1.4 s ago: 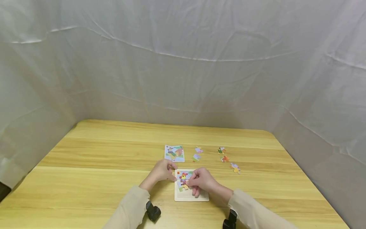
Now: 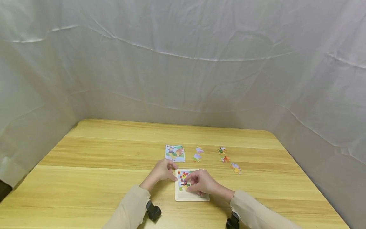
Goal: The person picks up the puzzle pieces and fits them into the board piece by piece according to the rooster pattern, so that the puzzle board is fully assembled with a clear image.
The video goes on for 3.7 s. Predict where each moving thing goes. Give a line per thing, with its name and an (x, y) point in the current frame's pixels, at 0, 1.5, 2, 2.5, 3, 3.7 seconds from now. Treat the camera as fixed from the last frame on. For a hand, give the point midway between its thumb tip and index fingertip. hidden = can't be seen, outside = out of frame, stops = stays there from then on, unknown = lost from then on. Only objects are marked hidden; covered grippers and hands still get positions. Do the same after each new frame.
right hand: (187, 187) (185, 184) (183, 183) (182, 184) stops

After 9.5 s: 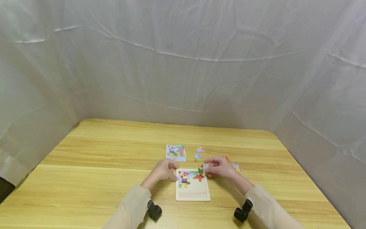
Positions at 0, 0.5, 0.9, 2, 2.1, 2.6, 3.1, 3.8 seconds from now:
puzzle piece with green rooster wing: (202, 170) (196, 179) (192, 182) stops
right hand: (206, 166) (199, 173) (194, 176) (192, 182) (192, 182) (192, 183) (190, 185) (193, 180)

